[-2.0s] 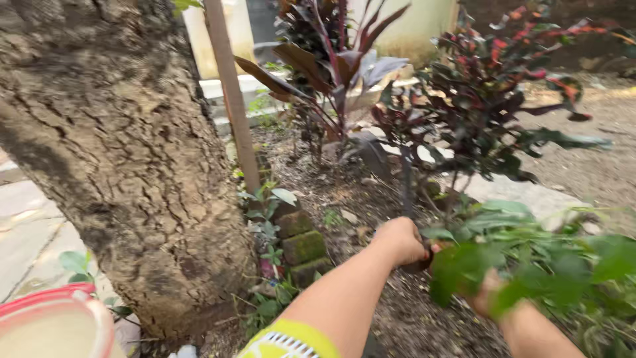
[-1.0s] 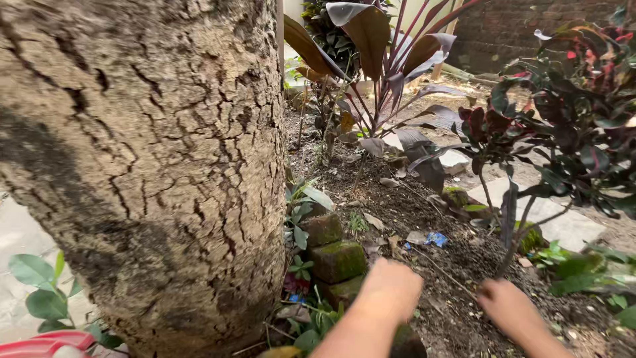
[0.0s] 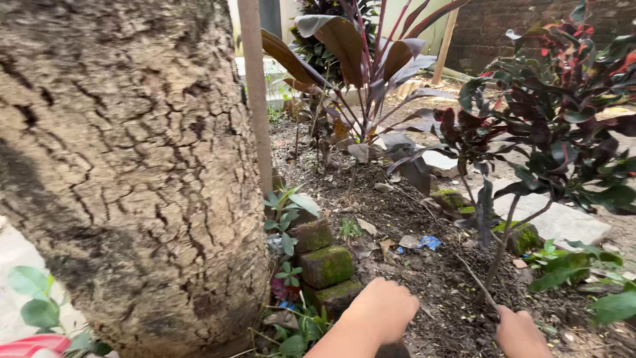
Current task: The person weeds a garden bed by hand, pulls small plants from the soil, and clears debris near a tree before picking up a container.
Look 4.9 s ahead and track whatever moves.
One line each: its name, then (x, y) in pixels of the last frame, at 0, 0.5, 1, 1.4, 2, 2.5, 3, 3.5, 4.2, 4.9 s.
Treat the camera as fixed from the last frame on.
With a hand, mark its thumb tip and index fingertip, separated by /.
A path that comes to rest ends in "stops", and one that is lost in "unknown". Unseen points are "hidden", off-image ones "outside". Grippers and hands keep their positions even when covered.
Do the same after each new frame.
thin wooden stick: (478, 282) (458, 252) (450, 244) (444, 245) (431, 257) (425, 262) (433, 266) (444, 253) (422, 234) (415, 269)
blue plastic wrapper: (429, 242) (429, 242) (429, 242) (429, 242) (407, 226) (393, 228) (386, 221) (335, 217) stops
gray-brown dry leaf: (409, 242) (409, 242) (409, 242) (409, 242) (409, 242) (389, 225) (377, 231) (366, 215) stops
left hand: (398, 321)/(400, 316) (384, 290)/(382, 288) (379, 285)/(367, 270) (381, 288)/(370, 270) stops
right hand: (501, 326)/(497, 308) (473, 275)/(470, 269) (474, 274)/(465, 256) (465, 270)/(459, 256) (455, 278)/(447, 267) (458, 282)/(449, 271) (452, 286)/(446, 271) (466, 278)/(459, 264) (432, 250)/(430, 238) (449, 292)/(439, 282)

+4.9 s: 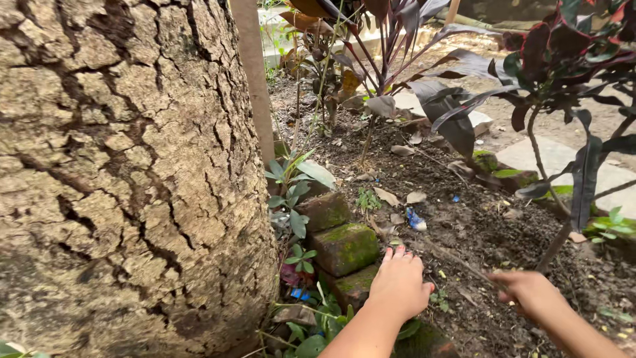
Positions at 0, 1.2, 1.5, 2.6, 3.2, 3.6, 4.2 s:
thin wooden stick: (461, 264) (490, 236) (464, 238) (463, 259) (503, 278) (499, 310) (536, 313)
blue plastic wrapper: (415, 220) (415, 220) (415, 220) (423, 253) (416, 264) (415, 273) (434, 255)
gray-brown dry leaf: (415, 198) (415, 198) (415, 198) (408, 245) (434, 308) stops
left hand: (433, 291)/(415, 265) (428, 291)/(411, 268) (429, 291)/(413, 268) (423, 284)/(411, 271) (414, 279)/(407, 268) (408, 280)/(406, 272) (418, 288)/(418, 281)
right hand: (507, 294)/(491, 280) (546, 251)/(523, 247) (498, 260)/(480, 246) (520, 277)/(498, 265) (566, 304)/(544, 290) (565, 335)/(538, 322) outside/(588, 331)

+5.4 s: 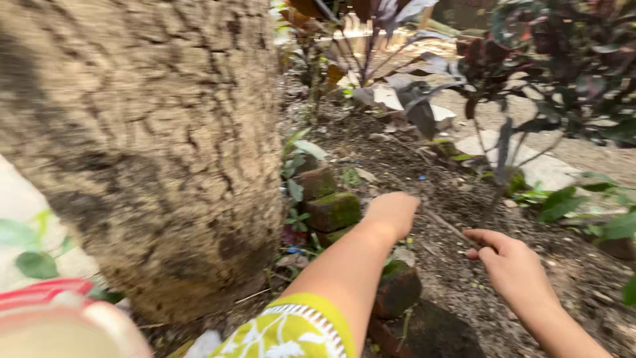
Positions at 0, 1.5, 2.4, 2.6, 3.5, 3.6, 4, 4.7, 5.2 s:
thin wooden stick: (449, 227) (309, 229) stops
blue plastic wrapper: (400, 212) (400, 212) (400, 212) (397, 210) (415, 218) (417, 219) (427, 223) hidden hidden
left hand: (400, 216)/(410, 208) (397, 222)/(400, 218) (385, 242)/(380, 231) (390, 238)/(385, 230) (395, 249)/(396, 244) (402, 245)/(403, 242) (411, 222)/(409, 216) (328, 226)/(329, 220) (382, 220)/(383, 216)
right hand: (483, 250)/(469, 233) (440, 248)/(440, 243) (402, 247)/(404, 239) (394, 232)/(396, 203) (402, 258)/(400, 240) (409, 256)/(406, 243) (414, 233)/(412, 223) (337, 237)/(328, 226) (466, 241)/(458, 234)

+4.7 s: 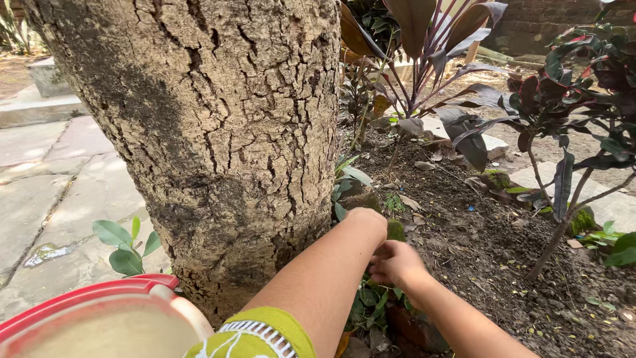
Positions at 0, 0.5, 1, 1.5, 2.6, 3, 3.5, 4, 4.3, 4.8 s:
left hand: (370, 252)/(369, 245) (424, 250)/(425, 246) (453, 263)/(454, 267) (436, 261)/(435, 264) (376, 222)/(377, 221) (428, 260)/(430, 259) (432, 268)/(435, 266) (438, 255)/(439, 246) (410, 240)/(408, 235) (378, 238)/(378, 232)
right hand: (378, 263)/(369, 252) (515, 280)/(506, 272) (462, 316)/(455, 295) (474, 299)/(473, 297) (439, 241)/(432, 240) (459, 278)/(453, 277) (464, 299)/(440, 284) (453, 265)/(437, 259) (419, 249)/(403, 240) (391, 241)/(387, 235)

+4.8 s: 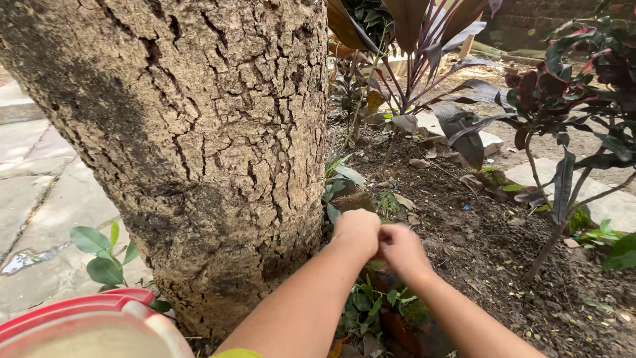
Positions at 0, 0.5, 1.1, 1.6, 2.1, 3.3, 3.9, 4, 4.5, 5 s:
green leafy vine: (621, 253) (621, 253) (621, 253) (621, 253) (621, 253) outside outside outside outside outside
left hand: (367, 242)/(367, 235) (422, 250)/(421, 245) (433, 260)/(434, 258) (430, 263)/(433, 259) (411, 242)/(409, 236) (526, 228)/(527, 224) outside outside outside outside
right hand: (381, 244)/(377, 238) (435, 272)/(434, 262) (427, 291)/(419, 280) (450, 312)/(451, 304) (406, 245)/(399, 240) (629, 271)/(631, 269) outside outside outside outside

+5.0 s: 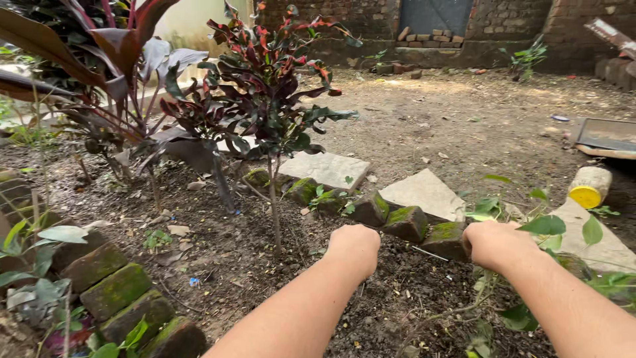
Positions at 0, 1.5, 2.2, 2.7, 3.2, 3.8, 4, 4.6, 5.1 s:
green leafy vine: (552, 244) (298, 195) (298, 195) (298, 195) (298, 195) hidden hidden hidden hidden
left hand: (363, 258)/(364, 254) (147, 290)/(153, 284) (93, 275)/(102, 267) (103, 252)/(108, 247) (138, 248)/(141, 241) (172, 254)/(174, 252) (176, 247)/(178, 242) (182, 246)/(180, 236) (188, 247)/(178, 228)
right hand: (482, 252)/(473, 251) (240, 252)/(233, 216) (193, 246)/(193, 213) (200, 236)/(201, 204) (185, 248)/(186, 214) (234, 251)/(231, 232) (224, 257)/(223, 239) (193, 256)/(182, 229) (195, 245)/(169, 214)

